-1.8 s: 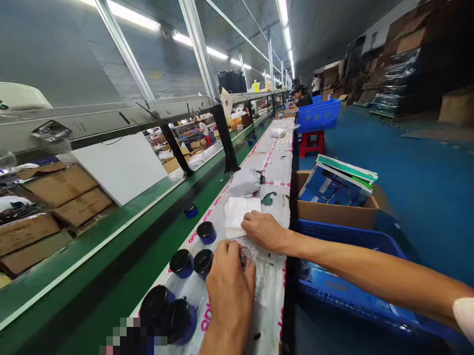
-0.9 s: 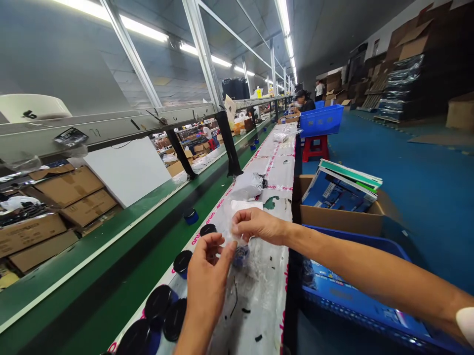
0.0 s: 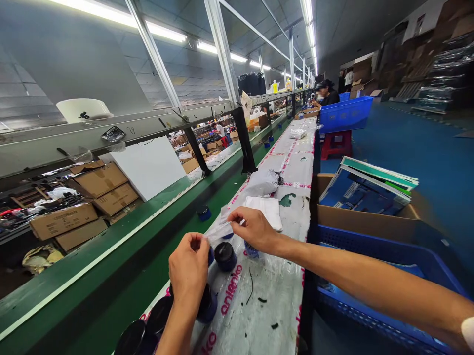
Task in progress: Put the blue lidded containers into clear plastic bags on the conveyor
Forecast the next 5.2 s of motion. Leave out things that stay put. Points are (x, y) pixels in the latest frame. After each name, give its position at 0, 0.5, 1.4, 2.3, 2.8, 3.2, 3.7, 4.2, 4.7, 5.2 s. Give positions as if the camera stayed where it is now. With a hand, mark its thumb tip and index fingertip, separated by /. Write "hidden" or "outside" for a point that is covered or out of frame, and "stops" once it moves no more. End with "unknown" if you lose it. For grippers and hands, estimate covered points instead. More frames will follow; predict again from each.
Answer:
blue container with black lid: (225, 256) (225, 256) (225, 256) (225, 256) (225, 253) (228, 256) (227, 247) (239, 252) stops
clear plastic bag: (220, 228) (221, 241) (226, 246) (227, 250) (224, 250) (226, 252) (223, 245) (236, 257) stops
left hand: (204, 238)/(206, 242) (207, 252)/(215, 253) (211, 266)/(215, 261) (214, 271)/(217, 275) (223, 264)/(216, 267) (224, 269)/(217, 269) (225, 255)/(218, 272) (218, 251)/(215, 247) (240, 259)/(239, 263) (244, 243)/(242, 246)
right hand: (232, 223)/(227, 224) (235, 237)/(232, 240) (239, 254)/(245, 256) (242, 259)/(245, 261) (241, 260)/(245, 254) (240, 263)/(244, 261) (234, 249)/(239, 249) (247, 204)/(242, 201) (266, 227)/(264, 228) (265, 215)/(261, 218)

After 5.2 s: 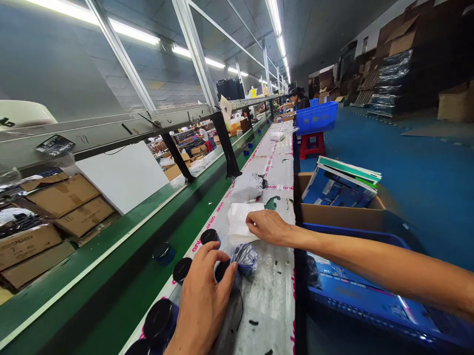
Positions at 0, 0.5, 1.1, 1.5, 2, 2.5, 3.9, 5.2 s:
clear plastic bag: hidden (235, 219) (215, 232) (211, 227) (205, 225) (204, 226) (205, 229) (209, 233)
left hand: (230, 262)/(228, 264) (232, 233)/(231, 235) (214, 228)/(218, 240) (200, 238)/(197, 248) (193, 236)/(194, 239) (196, 250)/(200, 250) (198, 246)/(202, 249) (200, 251)/(203, 256)
right hand: (252, 224)/(248, 227) (238, 218)/(241, 217) (219, 241)/(219, 232) (220, 220)/(219, 221) (214, 225)/(213, 226) (221, 231)/(221, 233) (223, 229)/(224, 233) (225, 239)/(230, 243)

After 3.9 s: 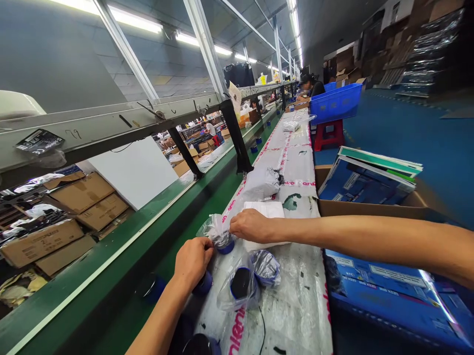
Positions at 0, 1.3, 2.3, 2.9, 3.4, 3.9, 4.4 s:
blue container with black lid: (224, 242) (224, 242) (224, 231) stops
clear plastic bag: hidden hidden hidden (249, 220) (230, 223) (192, 255) (187, 261)
left hand: (210, 249)/(214, 253) (212, 255)/(215, 261) (197, 223)/(198, 235) (191, 259)/(187, 275) (236, 239)/(232, 242) (186, 257)/(184, 263) (172, 279)/(175, 271)
right hand: (236, 231)/(237, 235) (239, 242)/(244, 246) (246, 231)/(247, 220) (257, 233)/(260, 232) (232, 225)/(237, 223) (191, 251)/(195, 249) (190, 240)/(188, 240)

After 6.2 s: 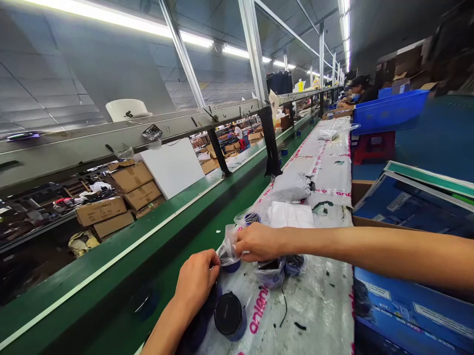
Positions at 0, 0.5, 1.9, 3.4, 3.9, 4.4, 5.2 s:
blue container with black lid: (230, 259) (229, 257) (234, 245) (234, 252) stops
left hand: (212, 270)/(217, 271) (215, 271)/(219, 273) (219, 241)/(219, 242) unknown
right hand: (243, 258)/(241, 258) (244, 255)/(247, 254) (242, 224)/(235, 223) (243, 228)/(239, 228) (290, 236)/(289, 224) (285, 227)/(281, 220) (273, 213)/(274, 213)

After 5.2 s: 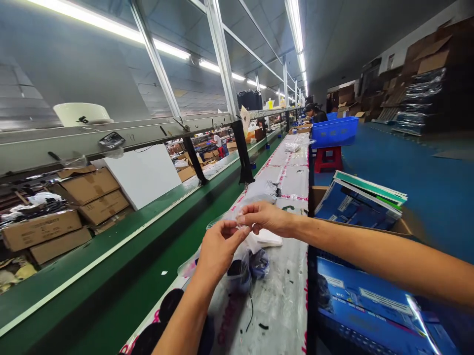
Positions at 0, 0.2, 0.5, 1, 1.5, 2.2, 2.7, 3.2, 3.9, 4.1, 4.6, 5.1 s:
blue container with black lid: (207, 333) (207, 333) (207, 333) (207, 333) (207, 333) (207, 333) (207, 333) (200, 332) (208, 323) (207, 323) (208, 315) (212, 286)
clear plastic bag: (241, 221) (225, 231) (188, 264) (167, 287) (180, 292) (178, 298) (190, 326) (189, 328) (196, 304) (196, 311) (203, 312) (209, 282)
left hand: (250, 228)/(241, 227) (232, 241)/(224, 244) (176, 273)/(169, 282) (157, 294)/(158, 279) (167, 312)/(158, 294) (172, 331)/(170, 331) outside outside (182, 340)/(191, 341) (188, 345)/(196, 343) (203, 353)/outside (198, 301)/(195, 298)
right hand: (238, 222)/(240, 222) (221, 238)/(228, 235) (192, 260)/(201, 254) (184, 283)/(186, 280) (185, 270)/(191, 271) (204, 296)/(199, 305) (214, 323)/(220, 327) (216, 334)/(223, 335) (211, 301)/(206, 302) (218, 308)/(214, 312) (225, 310)/(225, 318) (226, 235)/(218, 234)

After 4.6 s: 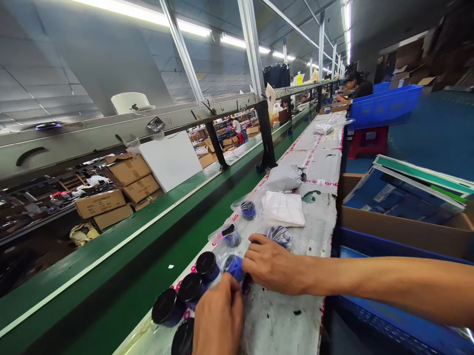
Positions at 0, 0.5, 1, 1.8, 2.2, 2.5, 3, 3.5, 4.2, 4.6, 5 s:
blue container with black lid: (235, 269) (238, 248) (245, 239) (242, 247) (241, 251) (239, 255) hidden hidden hidden hidden hidden
clear plastic bag: (231, 266) (236, 245) (243, 236) (243, 238) (243, 238) (243, 238) hidden hidden hidden hidden hidden
clear plastic bag: hidden hidden hidden (273, 202) (239, 211) (210, 230) (192, 245) (193, 245) (205, 253) (209, 255) (212, 254)
left hand: (232, 293)/(239, 297) (228, 257)/(224, 256) (242, 251)/(242, 258) (250, 243)/(247, 244) (252, 218)/(243, 219) (198, 242)/(195, 250) (182, 269)/(185, 269) (184, 268)/(188, 269) (194, 270)/(192, 273) (194, 272)/(196, 274) (198, 270)/(202, 274)
right hand: (249, 267)/(249, 273) (250, 209)/(243, 208) (278, 213)/(281, 215) (272, 197)/(279, 201) (236, 219)/(244, 221) (204, 230)/(215, 229) (204, 246)/(203, 250) (207, 246)/(207, 246) (220, 264)/(222, 267) (220, 269)/(222, 268) (224, 265)/(229, 266)

